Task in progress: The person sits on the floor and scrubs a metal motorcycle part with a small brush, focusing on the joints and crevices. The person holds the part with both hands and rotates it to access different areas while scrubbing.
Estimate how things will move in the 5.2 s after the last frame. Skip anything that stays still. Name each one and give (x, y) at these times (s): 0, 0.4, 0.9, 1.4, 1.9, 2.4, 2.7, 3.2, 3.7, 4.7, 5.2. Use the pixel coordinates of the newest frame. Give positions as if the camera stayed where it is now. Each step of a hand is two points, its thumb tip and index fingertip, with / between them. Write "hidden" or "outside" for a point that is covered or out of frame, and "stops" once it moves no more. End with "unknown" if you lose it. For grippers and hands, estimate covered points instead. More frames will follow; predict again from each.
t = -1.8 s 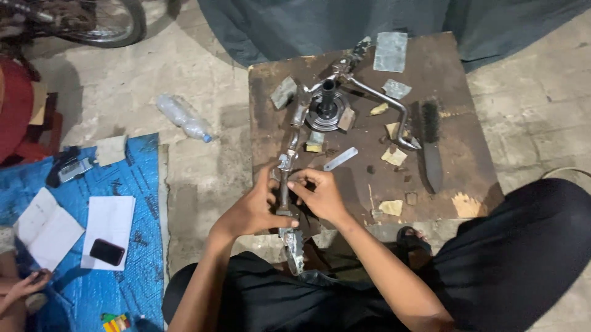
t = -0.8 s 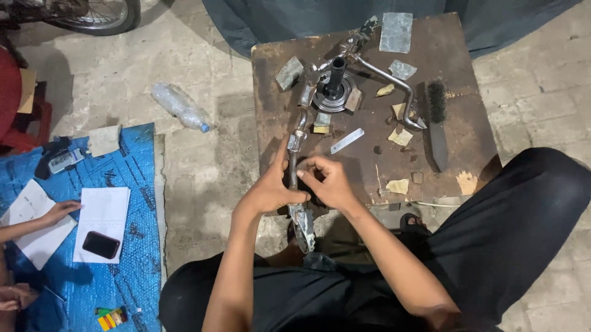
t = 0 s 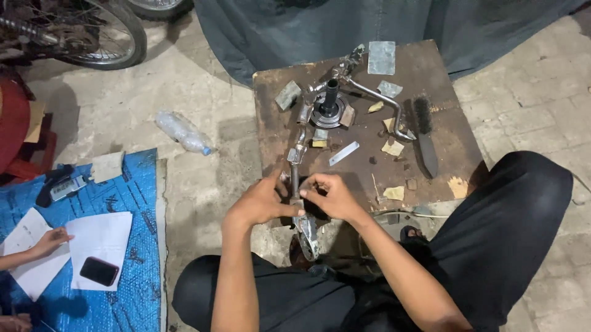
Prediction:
left hand: (304, 217)/(282, 169) (296, 218)/(281, 166) stops
right hand: (303, 194)/(303, 190) (300, 182)/(300, 182) (298, 189)/(299, 188) (300, 190)/(298, 184) (302, 201)/(302, 197) (301, 199)/(296, 193) (305, 195)/(301, 187) (308, 201)/(309, 199) stops

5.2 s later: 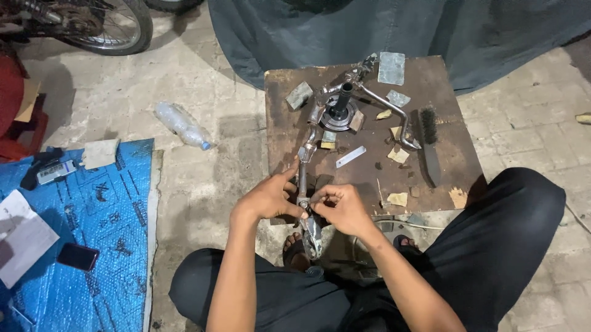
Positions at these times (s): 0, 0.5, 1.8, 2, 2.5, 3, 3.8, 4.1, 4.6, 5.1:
small piece of sandpaper: (310, 203) (312, 202) (314, 197) (311, 195) (309, 196) (307, 196) (312, 189) (311, 187) (307, 197) (306, 195)
left hand: (302, 218)/(295, 165) (305, 218)/(296, 163) (309, 205)/(297, 163) (305, 194)/(292, 156) (303, 198)/(293, 160) (300, 196)/(294, 161) (299, 203)/(293, 162) (299, 201)/(292, 163) stops
right hand: (317, 204)/(313, 200) (315, 203)/(311, 197) (318, 197)/(313, 197) (313, 196)/(308, 196) (312, 199)/(313, 196) (310, 198)/(313, 199) (317, 185)/(319, 194) (314, 184)/(317, 195) (311, 198)/(312, 198) (310, 196)/(310, 197)

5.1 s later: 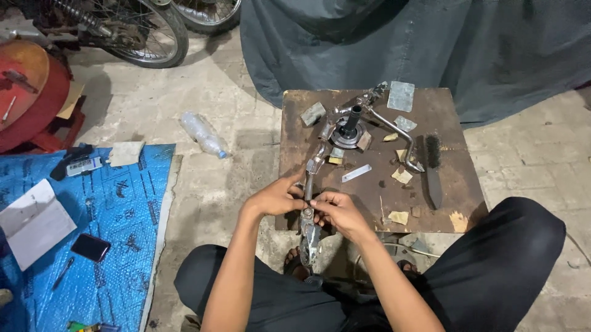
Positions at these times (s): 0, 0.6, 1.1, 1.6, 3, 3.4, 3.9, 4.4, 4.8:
left hand: (306, 206)/(301, 171) (303, 204)/(303, 170) (308, 219)/(301, 177) (309, 230)/(306, 173) stops

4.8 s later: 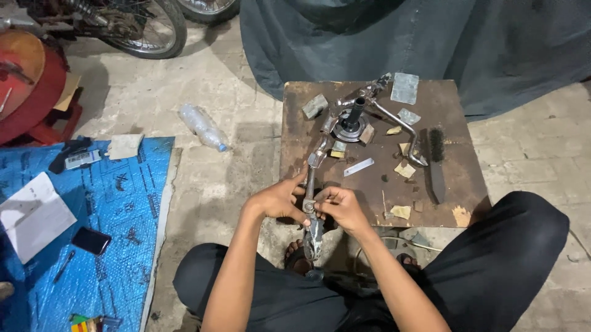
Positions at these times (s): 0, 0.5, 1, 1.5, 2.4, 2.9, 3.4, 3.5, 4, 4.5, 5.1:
left hand: (311, 227)/(305, 169) (310, 227)/(305, 169) (310, 219)/(305, 181) (307, 215)/(307, 196) (304, 204)/(310, 192) (302, 204)/(312, 196) (305, 207)/(312, 197) (304, 206)/(311, 197) (308, 209)/(311, 197) (308, 204)/(311, 197) (304, 200)/(312, 205)

